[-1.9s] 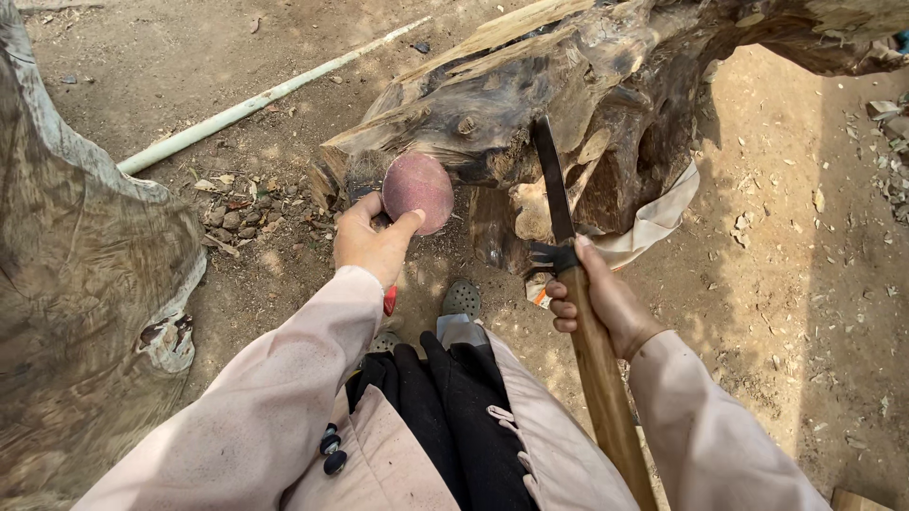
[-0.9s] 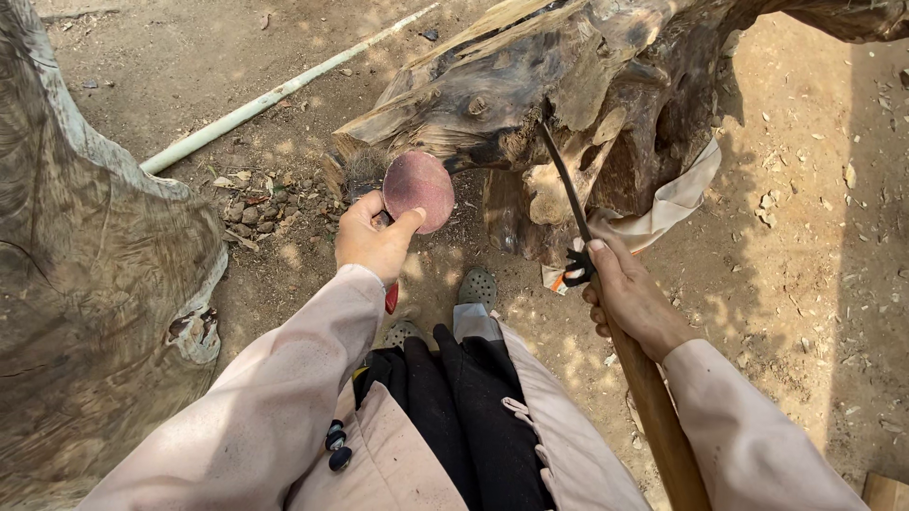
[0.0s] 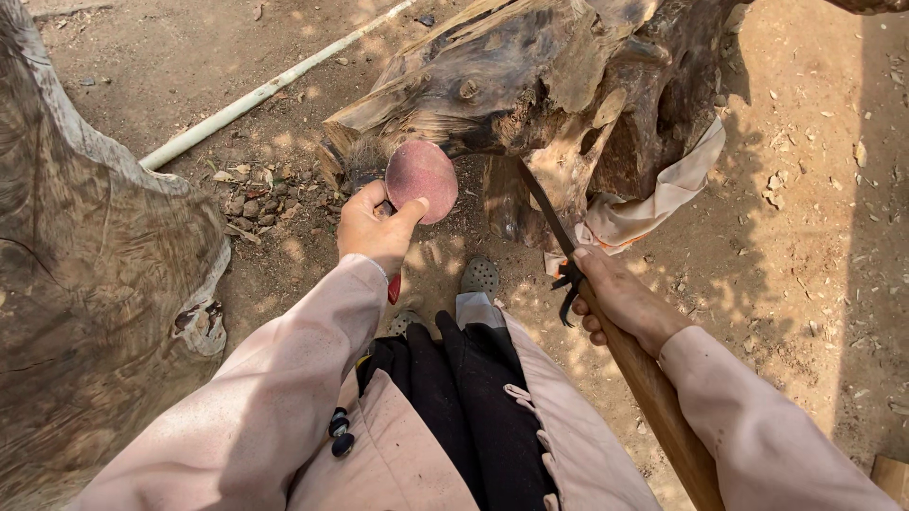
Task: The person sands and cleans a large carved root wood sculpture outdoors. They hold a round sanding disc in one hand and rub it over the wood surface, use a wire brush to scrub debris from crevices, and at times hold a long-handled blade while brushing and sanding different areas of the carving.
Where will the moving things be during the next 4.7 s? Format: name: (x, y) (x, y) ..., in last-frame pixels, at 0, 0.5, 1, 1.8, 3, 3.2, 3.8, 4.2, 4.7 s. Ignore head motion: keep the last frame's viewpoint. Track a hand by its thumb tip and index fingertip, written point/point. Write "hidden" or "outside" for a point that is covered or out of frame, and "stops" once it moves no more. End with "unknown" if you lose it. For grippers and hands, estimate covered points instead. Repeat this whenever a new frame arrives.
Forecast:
round reddish sanding disc: (422, 182) (437, 186) (394, 181) (570, 138) outside (478, 58) (474, 68) (513, 28) (541, 9)
long blade with wooden handle: (633, 362) (601, 363) (607, 345) (635, 280) (469, 259) (429, 215) (385, 142) (377, 122) (390, 122)
wire brush with red-tipped handle: (388, 210) (402, 214) (364, 214) (512, 215) (395, 200) (363, 181) (323, 63) (336, 66) (356, 71)
left hand: (420, 201)/(415, 188) (435, 207)/(430, 193) (397, 202)/(390, 190) (557, 171)/(562, 152) (465, 179)/(440, 160) (434, 161)/(376, 119) (408, 124)/(329, 17) (402, 143)/(347, 29) (411, 147)/(368, 43)
right hand: (571, 242)/(560, 249) (561, 234)/(548, 267) (570, 234)/(551, 265) (592, 255)/(623, 216) outside (499, 59)/(509, 45) (507, 52)/(505, 38) (516, 52)/(531, 42) (533, 18)/(550, 14)

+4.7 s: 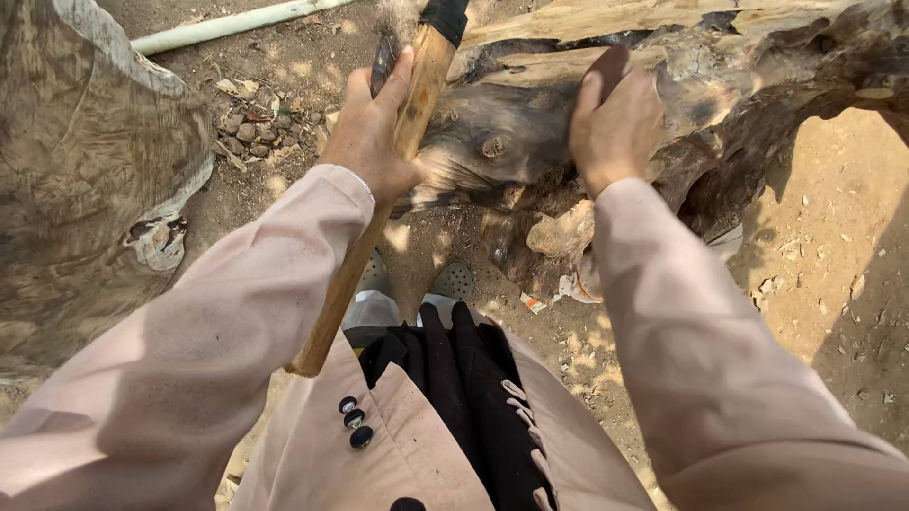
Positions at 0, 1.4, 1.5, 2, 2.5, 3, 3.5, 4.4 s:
round reddish sanding disc: (608, 74) (543, 125) (569, 101) (515, 176) (623, 165) (563, 218) (546, 227) (556, 206)
long blade with wooden handle: (402, 142) (420, 146) (423, 139) (422, 142) (417, 145) (413, 144) (404, 147) (403, 144)
wire brush with red-tipped handle: (382, 75) (413, 79) (412, 75) (413, 77) (416, 75) (414, 75) (407, 79) (407, 79)
left hand: (417, 174)/(405, 49) (420, 178)/(432, 52) (418, 175)/(432, 50) (412, 177)/(430, 57) (416, 170)/(434, 55) (408, 170)/(432, 56) (408, 171)/(428, 52) (397, 169)/(425, 52)
right hand: (596, 82)/(616, 82) (551, 128)/(556, 114) (553, 124)/(559, 114) (533, 169)/(551, 164) (579, 182)/(588, 186) (557, 214)/(563, 206) (545, 231)/(560, 223) (545, 226)/(550, 234)

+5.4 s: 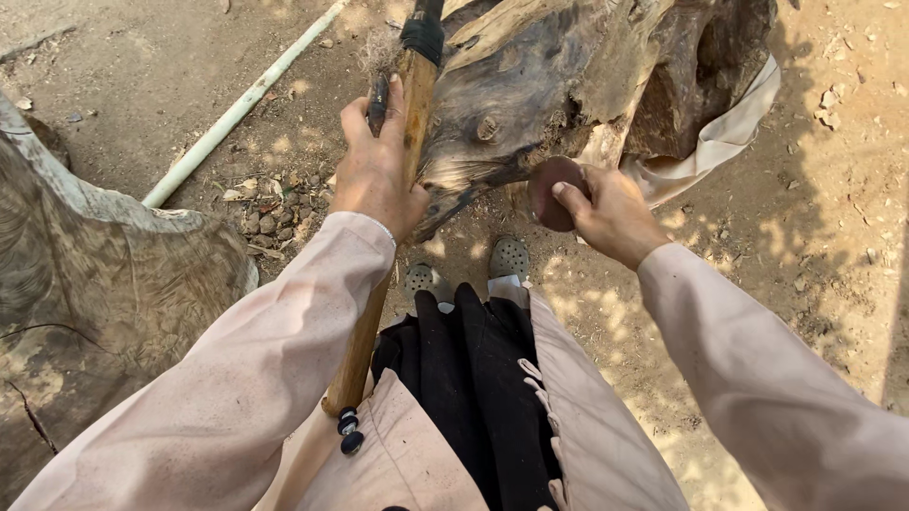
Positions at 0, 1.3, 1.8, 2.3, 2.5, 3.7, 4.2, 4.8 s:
round reddish sanding disc: (557, 193) (596, 185) (591, 141) (595, 159) (598, 136) (667, 122) (621, 38) (560, 149)
long blade with wooden handle: (401, 170) (402, 157) (402, 160) (399, 158) (400, 158) (401, 154) (406, 154) (408, 151)
right hand: (564, 175)/(569, 176) (597, 184)/(594, 183) (609, 149)/(602, 159) (615, 146)/(607, 149) (625, 138)/(609, 149) (643, 123)/(637, 117) (639, 63)/(638, 46) (581, 140)/(574, 112)

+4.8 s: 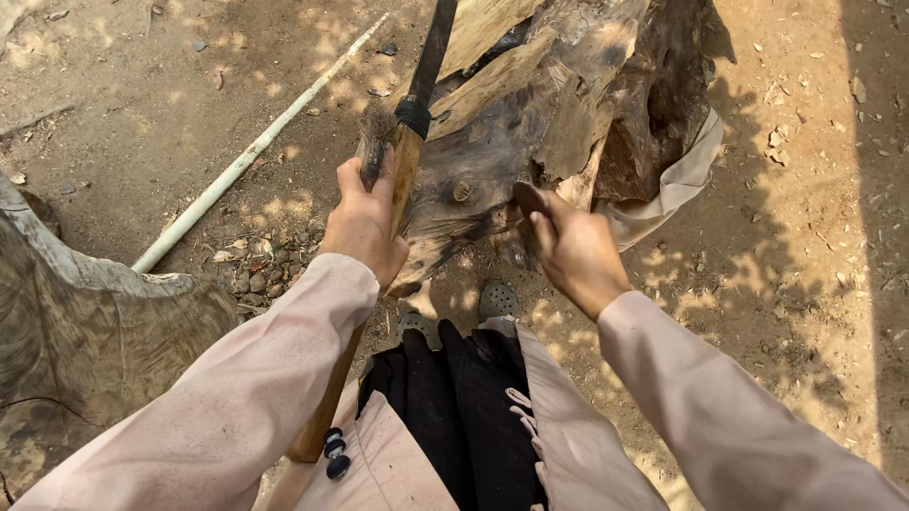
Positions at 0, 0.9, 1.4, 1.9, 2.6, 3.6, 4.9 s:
round reddish sanding disc: (531, 203) (564, 174) (473, 207) (496, 145) (445, 188) (486, 197) (373, 225)
long blade with wooden handle: (392, 213) (392, 208) (398, 213) (349, 234) (327, 288) (346, 354) (355, 423)
wire brush with red-tipped handle: (371, 169) (373, 167) (376, 165) (314, 193) hidden (308, 341) (317, 426)
left hand: (385, 245)/(385, 155) (390, 242)/(383, 144) (398, 246)/(384, 153) (367, 259)/(326, 169) (361, 289)/(253, 207) (373, 347)/(354, 344) (372, 404)/(364, 413)
right hand: (548, 194)/(540, 170) (556, 198)/(560, 189) (506, 206)/(510, 201) (481, 183)/(483, 173) (453, 210)/(445, 200) (483, 199)/(486, 188) (386, 218)/(380, 216)

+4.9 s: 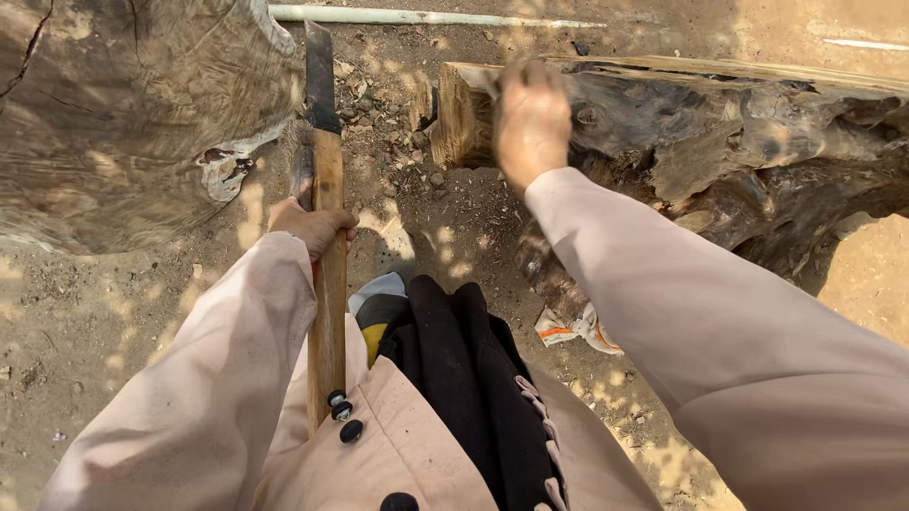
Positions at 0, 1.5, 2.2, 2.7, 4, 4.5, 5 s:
round reddish sanding disc: (493, 88) (472, 172) (515, 145) (537, 181) (427, 195) (481, 179) (471, 196)
long blade with wooden handle: (328, 220) (278, 344) (274, 356) (286, 356) (271, 349) (268, 357) (274, 349)
wire brush with red-tipped handle: (303, 192) (276, 297) (278, 306) (291, 308) (284, 305) (274, 313) (281, 309)
left hand: (353, 220)/(340, 223) (307, 347)/(289, 334) (296, 362)/(280, 345) (303, 367)/(290, 353) (292, 363)/(280, 341) (290, 369)/(276, 352) (294, 361)/(281, 347)
right hand: (507, 91)/(504, 87) (497, 168)/(500, 170) (514, 135)/(537, 125) (514, 155)/(524, 149) (459, 183)/(460, 181) (458, 178)/(457, 174) (491, 186)/(489, 183)

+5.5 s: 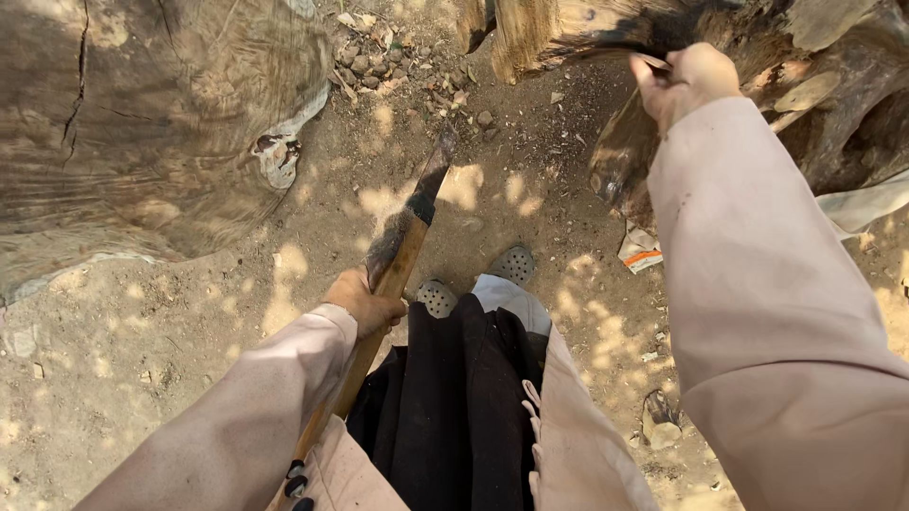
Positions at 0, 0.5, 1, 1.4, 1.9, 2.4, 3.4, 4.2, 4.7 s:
round reddish sanding disc: (652, 61) (590, 75) (687, 83) (650, 70) (585, 90) (651, 65) hidden (601, 28) (631, 99)
long blade with wooden handle: (379, 298) (379, 306) (377, 302) (380, 303) (371, 308) (371, 298) (376, 261) (420, 172) (441, 174)
wire brush with red-tipped handle: (382, 257) (384, 257) (380, 255) (385, 255) (376, 256) (375, 249) (373, 214) (410, 137) (440, 132)
left hand: (402, 311)/(387, 300) (407, 308)/(392, 294) (400, 312)/(384, 299) (402, 316)/(379, 295) (398, 314)/(374, 300) (397, 308)/(379, 292) (388, 275)/(371, 252) (432, 192)/(415, 152) (445, 199)/(428, 157)
right hand: (649, 69)/(637, 66) (627, 68)/(615, 62) (650, 77)/(646, 70) (629, 76)/(621, 64) (617, 83)/(616, 66) (648, 69)/(661, 53) (701, 24)/(708, 19) (623, 51)/(639, 22) (619, 82)/(620, 69)

